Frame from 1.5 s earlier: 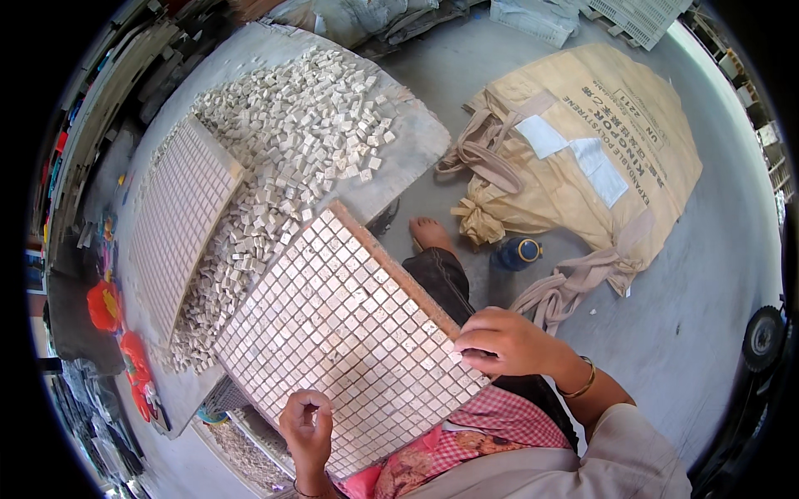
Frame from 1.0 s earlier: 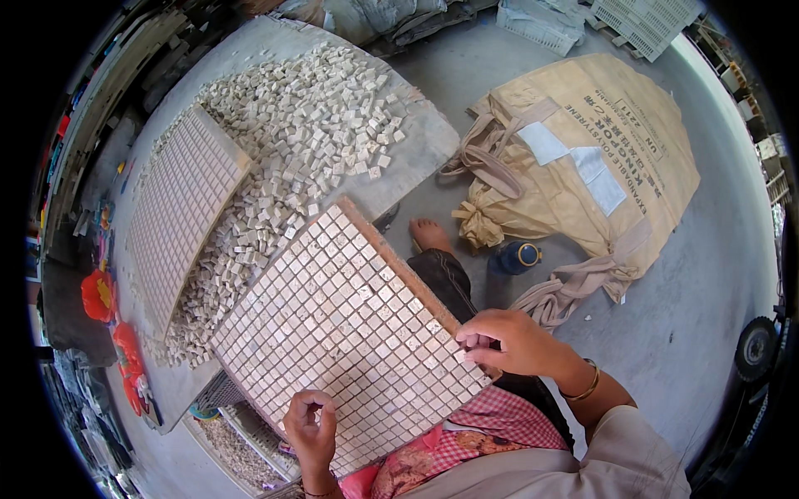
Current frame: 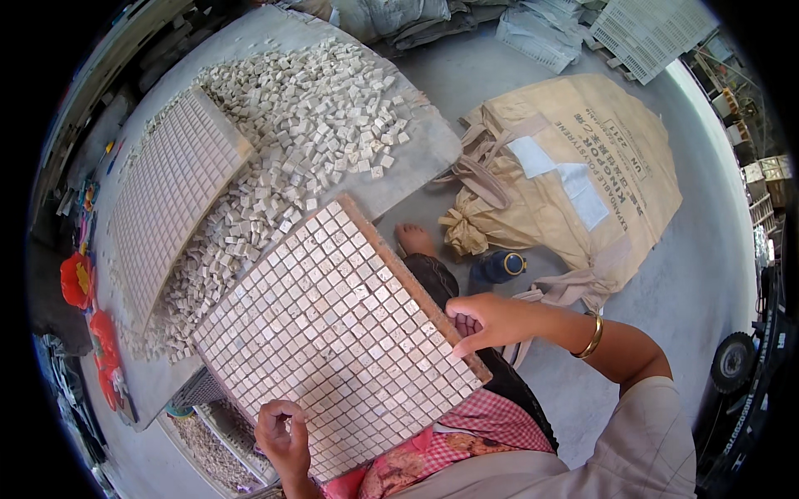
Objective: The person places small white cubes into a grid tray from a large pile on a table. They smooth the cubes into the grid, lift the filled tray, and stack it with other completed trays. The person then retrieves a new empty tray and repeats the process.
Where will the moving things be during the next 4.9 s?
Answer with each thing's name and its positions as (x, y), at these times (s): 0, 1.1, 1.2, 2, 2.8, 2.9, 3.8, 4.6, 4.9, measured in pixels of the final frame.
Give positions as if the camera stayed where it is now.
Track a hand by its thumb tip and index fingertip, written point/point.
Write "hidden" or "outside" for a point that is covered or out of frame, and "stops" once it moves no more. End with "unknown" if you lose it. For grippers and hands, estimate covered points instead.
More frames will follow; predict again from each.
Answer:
grid tray filled with white cubes: (338, 337) (335, 337) (338, 338) (353, 334) (322, 362) (323, 362) (254, 492) outside outside
left hand: (300, 412)/(293, 411) (334, 402)/(309, 364) (334, 402)/(308, 364) (322, 402)/(294, 365) (256, 424)/(256, 409) (271, 418)/(275, 402) outside outside outside
right hand: (456, 358)/(458, 329) (450, 363)/(458, 330) (449, 364)/(458, 330) (437, 354)/(446, 340) (459, 323)/(462, 320) (467, 310)/(466, 316) (297, 403)/(302, 405) outside outside

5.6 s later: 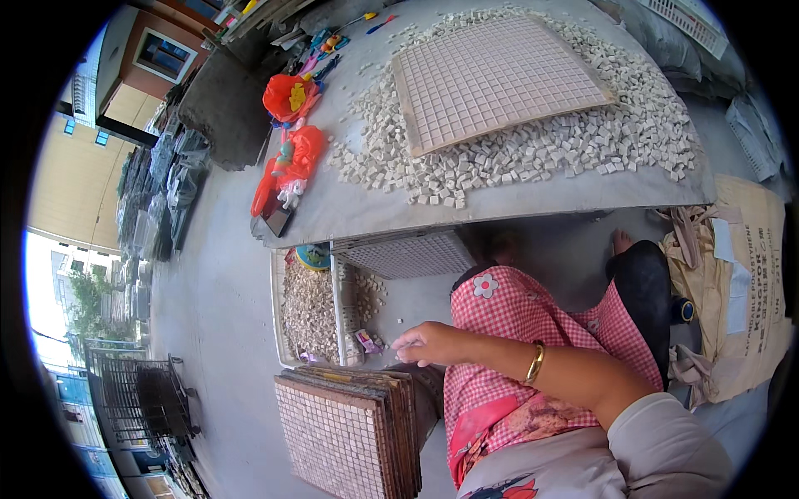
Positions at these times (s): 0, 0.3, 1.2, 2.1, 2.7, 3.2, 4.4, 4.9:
left hand: (340, 498)/(350, 491) (308, 495)/(316, 496) (426, 417)/(418, 405) (424, 411)/(415, 400) (418, 410)/(413, 397) (414, 412)/(401, 396) (417, 408)/(400, 395) (418, 405)/(400, 391)
right hand: (397, 355)/(394, 350) (529, 332)/(513, 323) (584, 326)/(572, 301) (581, 332)/(570, 305) unknown

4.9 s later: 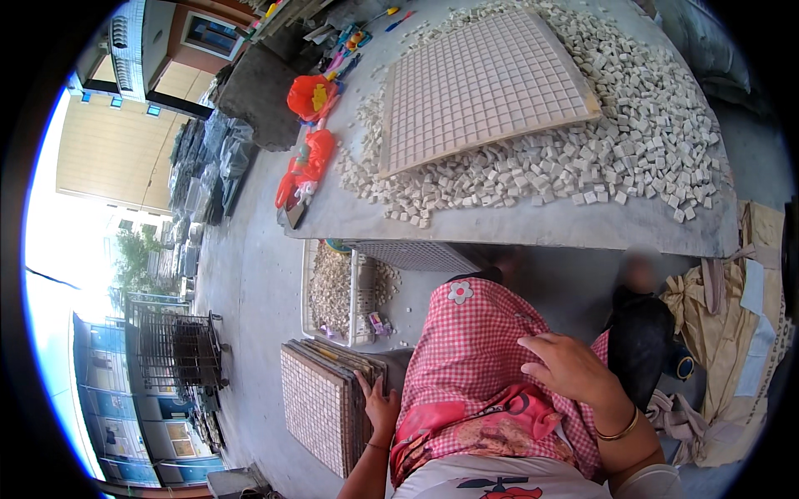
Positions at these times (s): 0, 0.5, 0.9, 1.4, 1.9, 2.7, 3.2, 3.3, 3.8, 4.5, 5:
pinkish plastic grid tray: (483, 87) (483, 87) (483, 87) (482, 85) (483, 77) (537, 288) (533, 290) (535, 294) (531, 300) (542, 266) (542, 266)
left hand: (394, 392)/(381, 376) (397, 393)/(382, 374) (402, 319)/(390, 296) (397, 171)/(408, 170) (402, 142)/(415, 142) (433, 352)/(444, 348) (441, 373)/(440, 376) (442, 385)/(445, 388) (434, 375)/(442, 379) (411, 221)/(390, 197) (452, 115)/(434, 91)
right hand: (524, 369)/(524, 342) (527, 365)/(528, 339) (528, 330)/(520, 301) (614, 114)/(607, 120) (619, 77)/(612, 88) (633, 357)/(639, 345) (638, 361)/(644, 352) (643, 363)/(649, 356) (626, 372)/(635, 367) (631, 170)/(635, 160) (502, 66)/(514, 46)

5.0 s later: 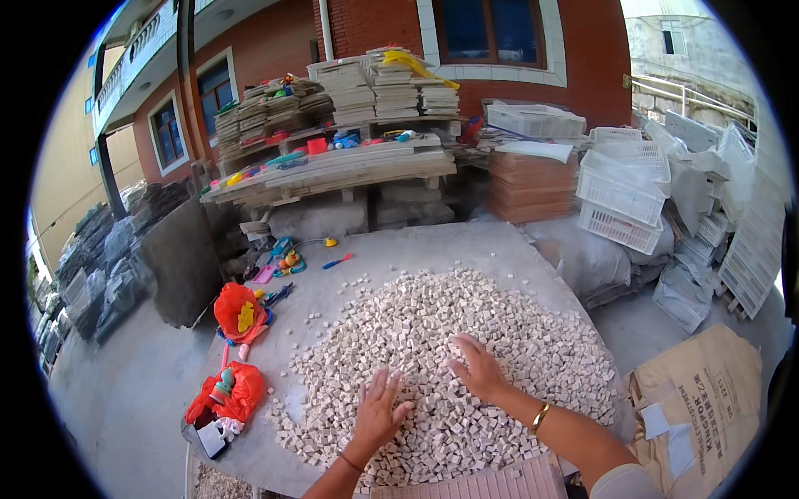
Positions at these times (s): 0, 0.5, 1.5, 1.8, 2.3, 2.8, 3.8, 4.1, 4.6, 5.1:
scooped heap of small white cubes: (431, 393) (425, 352) (432, 394) (447, 430) outside (453, 481) (415, 342) (415, 374) (441, 442) (458, 495)
left hand: (402, 400)/(383, 372) (351, 337)/(345, 330) (406, 359)/(411, 356) (427, 408)/(425, 399) outside/(469, 488) (346, 375)/(334, 357) (388, 314)/(389, 315) (387, 339)/(397, 345) (414, 408)/(416, 402) (441, 463)/(438, 451)
right hand: (452, 360)/(460, 338) (484, 293)/(492, 292) (417, 356)/(415, 354) (434, 402)/(433, 395) (472, 497)/(471, 480) (484, 317)/(492, 303) (403, 315)/(406, 307) (401, 336)/(400, 328) (424, 403)/(420, 390) (453, 464)/(448, 446)

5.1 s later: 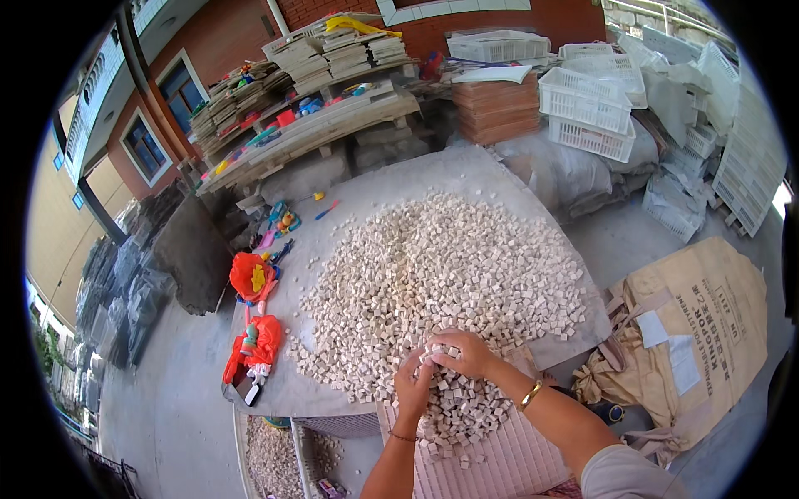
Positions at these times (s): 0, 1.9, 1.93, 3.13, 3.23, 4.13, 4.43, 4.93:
scooped heap of small white cubes: (457, 394) (461, 409) (462, 411) (479, 437) (481, 434) (466, 419) (475, 433) (480, 433)
left hand: (430, 359)/(428, 350) (443, 386)/(438, 367) (444, 387)/(438, 369) (486, 457)/(485, 432) (483, 441)/(480, 415) (437, 370)/(433, 349) (447, 404)/(444, 384) (457, 458)/(452, 441)
right hand: (437, 358)/(433, 343) (447, 403)/(448, 368) (445, 408)/(446, 371) (487, 451)/(492, 426) (486, 433)/(493, 407) (435, 375)/(443, 343) (443, 406)/(452, 380) (457, 463)/(461, 436)

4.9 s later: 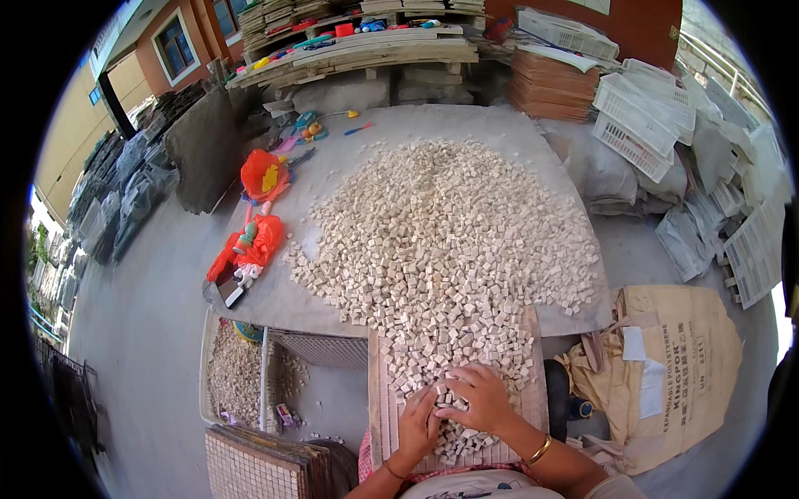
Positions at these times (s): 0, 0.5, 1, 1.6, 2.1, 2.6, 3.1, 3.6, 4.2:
scooped heap of small white cubes: (456, 390) (445, 397) (436, 389) (445, 393) (444, 392) (440, 390) (440, 396) (438, 394) (445, 392)
left hand: (435, 410)/(435, 390) (409, 403)/(386, 375) (401, 346)/(392, 320) (393, 369)/(400, 347) (387, 383)/(392, 358) (369, 390)/(369, 359) (375, 374)/(381, 344) (378, 407)/(386, 374) (362, 416)/(382, 387)
right hand: (439, 413)/(448, 385) (439, 452)/(440, 418) (409, 349)/(408, 323) (412, 396)/(413, 375) (416, 431)/(414, 415) (398, 425)/(396, 404) (422, 376)/(425, 365) (425, 455)/(414, 427) (420, 464)/(408, 455)

